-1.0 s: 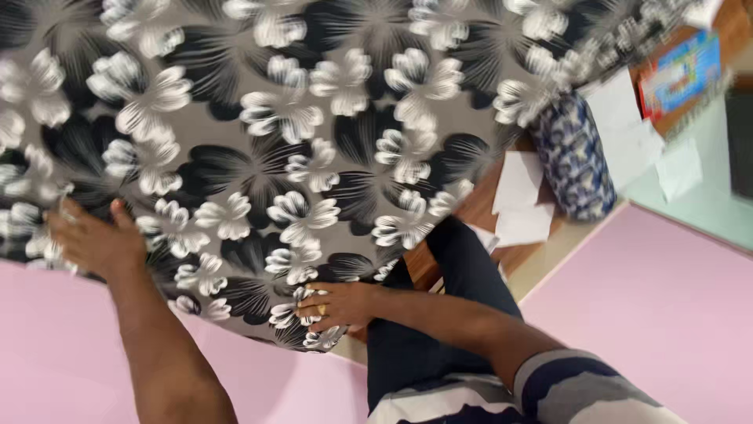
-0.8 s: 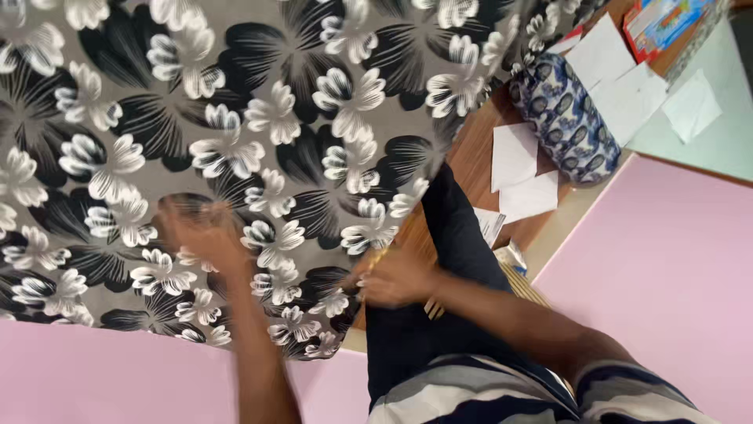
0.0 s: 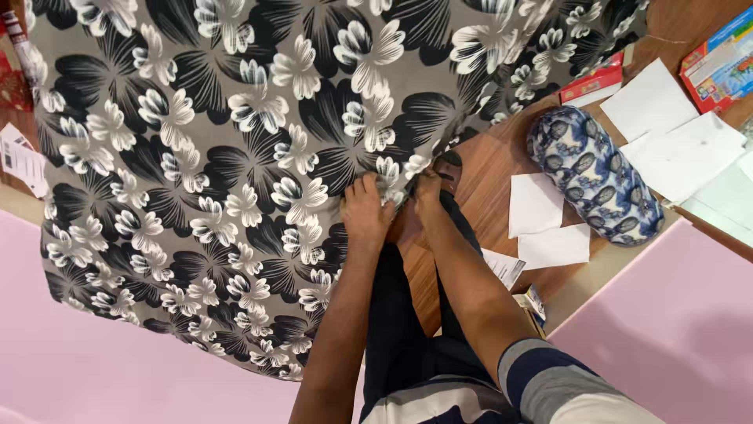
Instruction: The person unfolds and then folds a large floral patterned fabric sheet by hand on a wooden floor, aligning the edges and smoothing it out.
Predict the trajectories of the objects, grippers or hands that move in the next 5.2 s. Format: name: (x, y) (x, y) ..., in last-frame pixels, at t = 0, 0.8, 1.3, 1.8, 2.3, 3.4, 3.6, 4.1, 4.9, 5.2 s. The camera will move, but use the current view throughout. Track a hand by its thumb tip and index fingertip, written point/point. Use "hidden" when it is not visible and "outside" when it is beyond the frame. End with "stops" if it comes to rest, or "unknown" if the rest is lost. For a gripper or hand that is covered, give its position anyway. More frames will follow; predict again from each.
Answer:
grey floral fabric sheet: (241, 159) (233, 148) (237, 138) (245, 119) (256, 96) (284, 35) (284, 28) outside outside outside
left hand: (392, 201)/(372, 176) (383, 214)/(371, 202) (402, 201)/(388, 185) (433, 132)/(416, 86) (425, 122)/(412, 90) (519, 32)/outside (503, 25)/outside outside (518, 7)/outside outside
right hand: (416, 168)/(412, 169) (402, 149)/(395, 145) (478, 145)/(475, 141) (473, 96)/(458, 96) (453, 82)/(452, 76) (499, 23)/(497, 20) outside outside outside outside

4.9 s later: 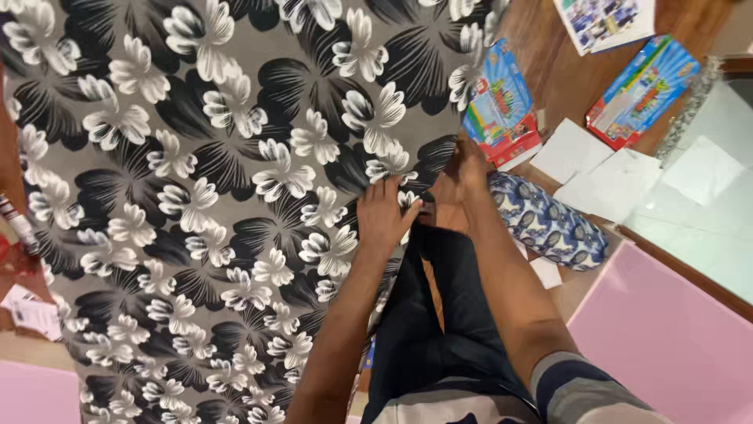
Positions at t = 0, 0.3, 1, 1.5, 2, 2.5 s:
grey floral fabric sheet: (241, 200) (241, 188) (256, 148) (263, 127) stops
left hand: (418, 203)/(395, 175) (459, 161)/(428, 115) (439, 112)/(424, 87) (469, 120)/(438, 88) (475, 55)/outside (470, 62)/outside
right hand: (459, 140)/(449, 133) (457, 121)/(446, 115) (440, 82)/(431, 76) (489, 49)/(471, 46) (501, 20)/(479, 12) outside

